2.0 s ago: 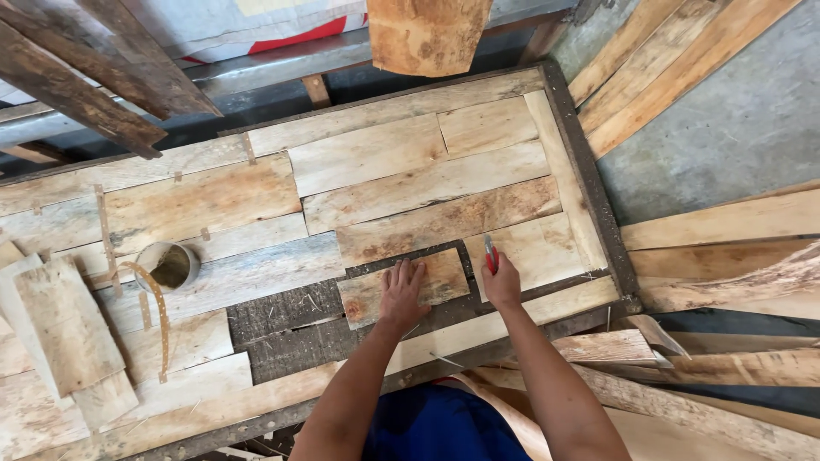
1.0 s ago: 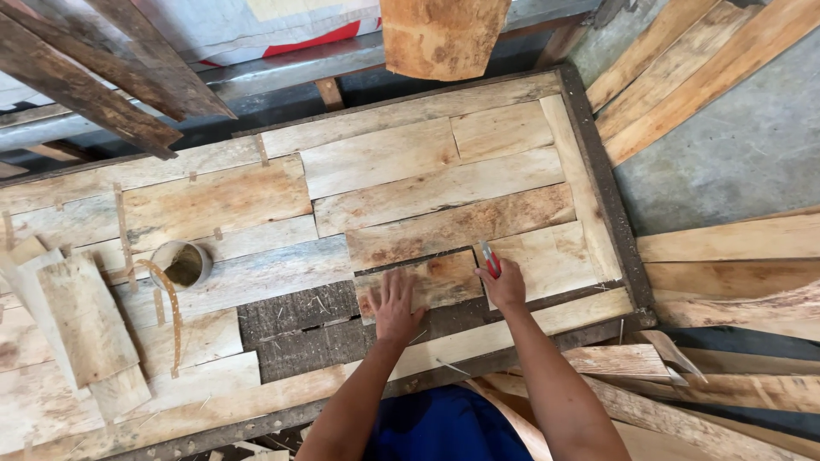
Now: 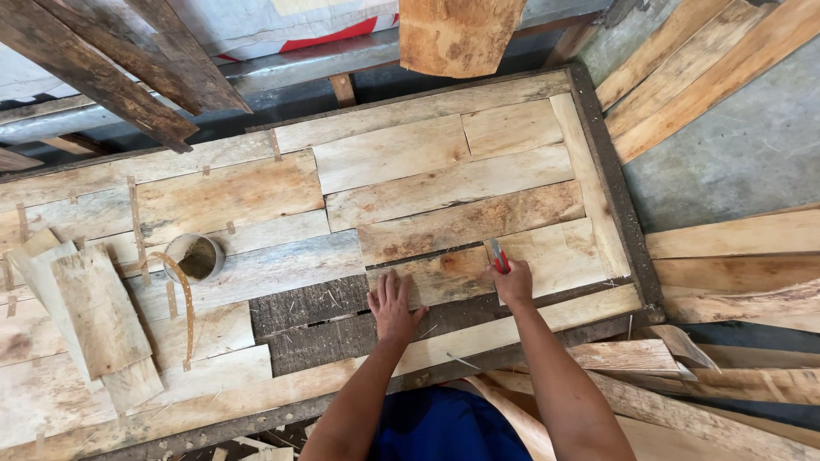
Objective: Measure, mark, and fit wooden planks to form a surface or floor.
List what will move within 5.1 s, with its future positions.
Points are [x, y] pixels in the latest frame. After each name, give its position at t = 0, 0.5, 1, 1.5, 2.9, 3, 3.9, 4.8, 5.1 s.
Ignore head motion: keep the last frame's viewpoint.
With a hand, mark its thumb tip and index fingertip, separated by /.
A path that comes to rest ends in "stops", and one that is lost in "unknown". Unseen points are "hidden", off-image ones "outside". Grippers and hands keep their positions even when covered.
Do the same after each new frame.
left hand: [427, 310]/[407, 275] [427, 308]/[407, 274] [427, 307]/[407, 274] [434, 307]/[424, 256] stops

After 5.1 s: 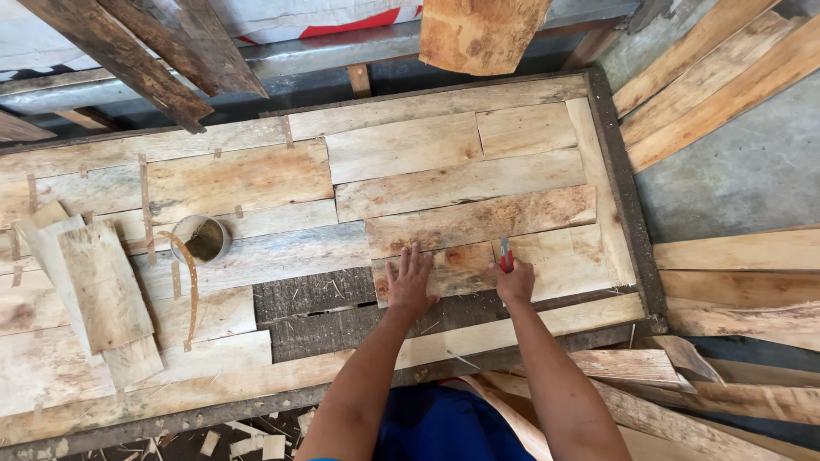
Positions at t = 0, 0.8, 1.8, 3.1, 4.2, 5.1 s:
red utility knife: [506, 256] [507, 262] [437, 295] [279, 332] [165, 325] [150, 317]
tan speckled veneer plank: [105, 287] [105, 287] [105, 287] [105, 287] [105, 287] [129, 272]
left hand: [437, 301]/[430, 251] [446, 293]/[433, 260] [389, 304]/[384, 314] [250, 351]/[258, 336] [108, 342]/[110, 337] [33, 355]/[36, 348]
right hand: [490, 264]/[502, 268] [491, 266]/[501, 270] [429, 301]/[434, 299] [284, 340]/[280, 320] [154, 329]/[159, 323] [135, 314]/[140, 310]

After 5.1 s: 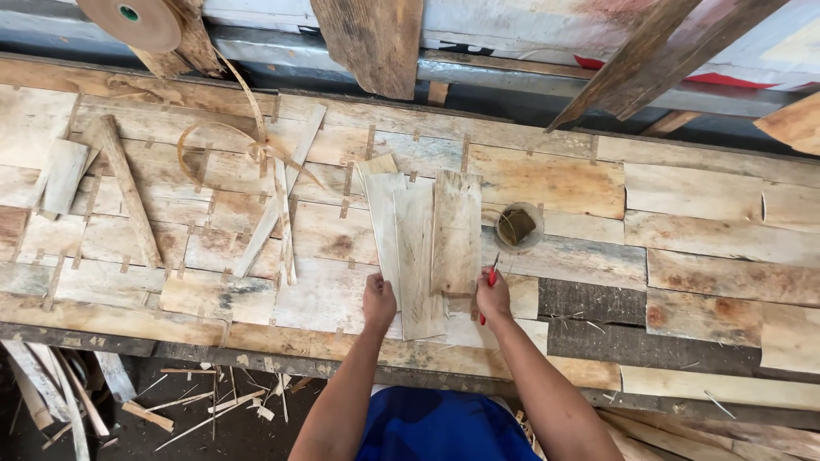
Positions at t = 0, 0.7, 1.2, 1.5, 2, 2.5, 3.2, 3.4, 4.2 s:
red utility knife: [491, 280] [483, 277] [475, 283] [461, 305] [531, 319] [603, 337] [665, 348] [667, 347] [675, 350]
pale veneer plank with dark streak: [418, 260] [418, 260] [407, 248] [409, 240] [475, 246] [516, 266] [578, 316] [583, 317] [586, 316]
tan speckled veneer plank: [456, 234] [459, 234] [461, 239] [481, 236] stops
left hand: [387, 281]/[384, 276] [406, 277]/[395, 277] [390, 267]/[386, 250] [390, 254]/[426, 266] [480, 264]/[481, 252] [553, 292]/[554, 295] [611, 349]/[589, 351] [600, 343]/[590, 328] [606, 349]/[621, 305]
right hand: [480, 274]/[478, 271] [477, 278]/[475, 269] [468, 284]/[466, 277] [445, 294]/[441, 308] [515, 309]/[515, 302] [588, 325]/[587, 321] [651, 336]/[647, 331] [654, 335]/[650, 331] [664, 338]/[660, 333]

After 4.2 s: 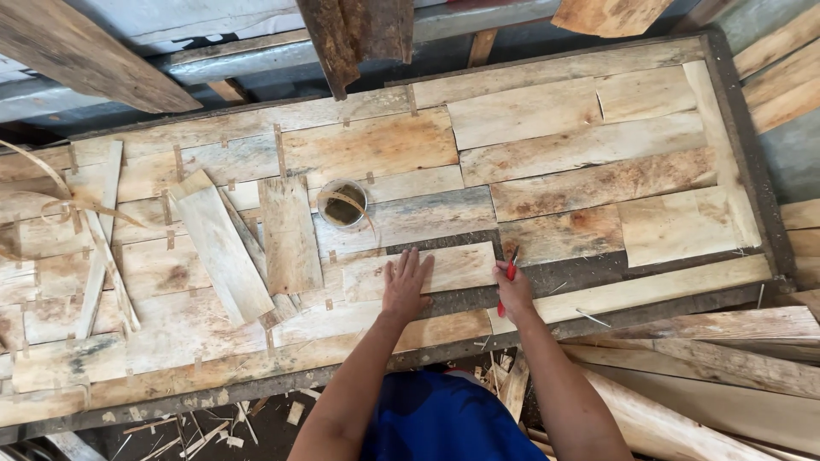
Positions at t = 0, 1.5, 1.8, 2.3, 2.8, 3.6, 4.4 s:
red utility knife: [509, 275] [520, 253] [519, 251] [518, 257] [495, 312] [475, 271] [474, 269]
pale veneer plank with dark streak: [419, 271] [426, 259] [427, 258] [436, 257] [396, 259] [385, 278] [381, 274]
left hand: [430, 301]/[430, 254] [443, 282]/[444, 239] [443, 284]/[443, 240] [460, 277]/[415, 230] [385, 265]/[384, 259] [413, 302]/[405, 316] [423, 297]/[437, 267]
right hand: [495, 268]/[495, 263] [509, 254]/[512, 248] [510, 254]/[512, 247] [509, 254]/[510, 250] [484, 282]/[476, 287] [460, 268]/[461, 263] [470, 278]/[473, 263]

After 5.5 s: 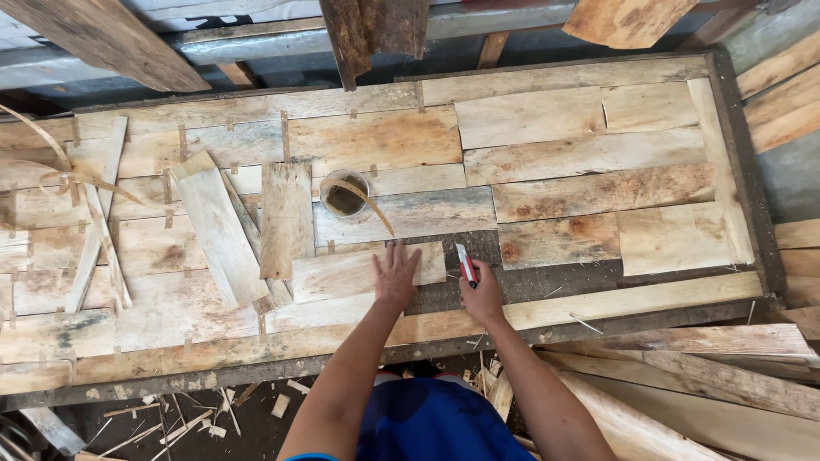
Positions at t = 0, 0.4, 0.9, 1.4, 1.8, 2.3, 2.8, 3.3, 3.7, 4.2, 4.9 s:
red utility knife: [466, 265] [454, 262] [453, 260] [450, 261] [447, 262] [445, 259] [444, 257] [440, 251] [441, 254] hidden hidden
left hand: [413, 290]/[418, 249] [418, 284]/[430, 257] stops
right hand: [461, 278]/[470, 262] [452, 275]/[461, 245] [450, 272]/[459, 245] [448, 274]/[455, 246] [445, 276]/[453, 247] [442, 282]/[450, 249] stops

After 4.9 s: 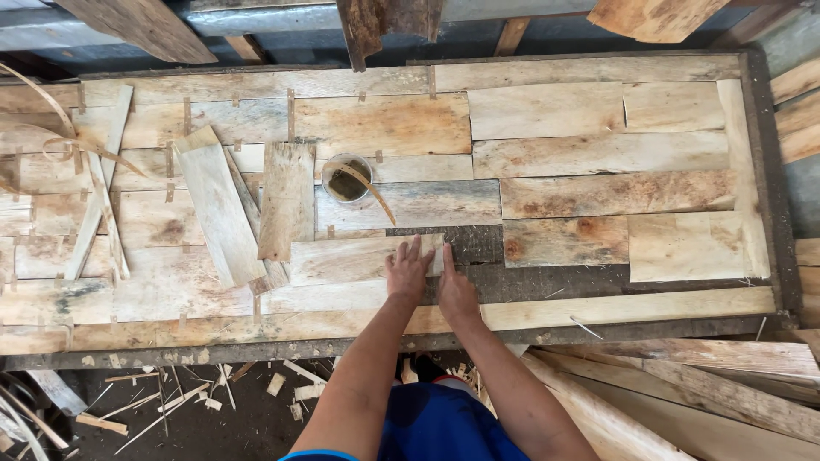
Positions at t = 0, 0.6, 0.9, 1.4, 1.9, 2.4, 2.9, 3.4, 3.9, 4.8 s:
right hand: [442, 275]/[451, 244] [440, 277]/[452, 247] [441, 281]/[451, 248] [441, 285]/[451, 252] [439, 294]/[452, 260] [441, 304]/[453, 270] [444, 317]/[456, 284] [447, 285]/[460, 253] [444, 270]/[456, 239] [441, 264]/[452, 236]

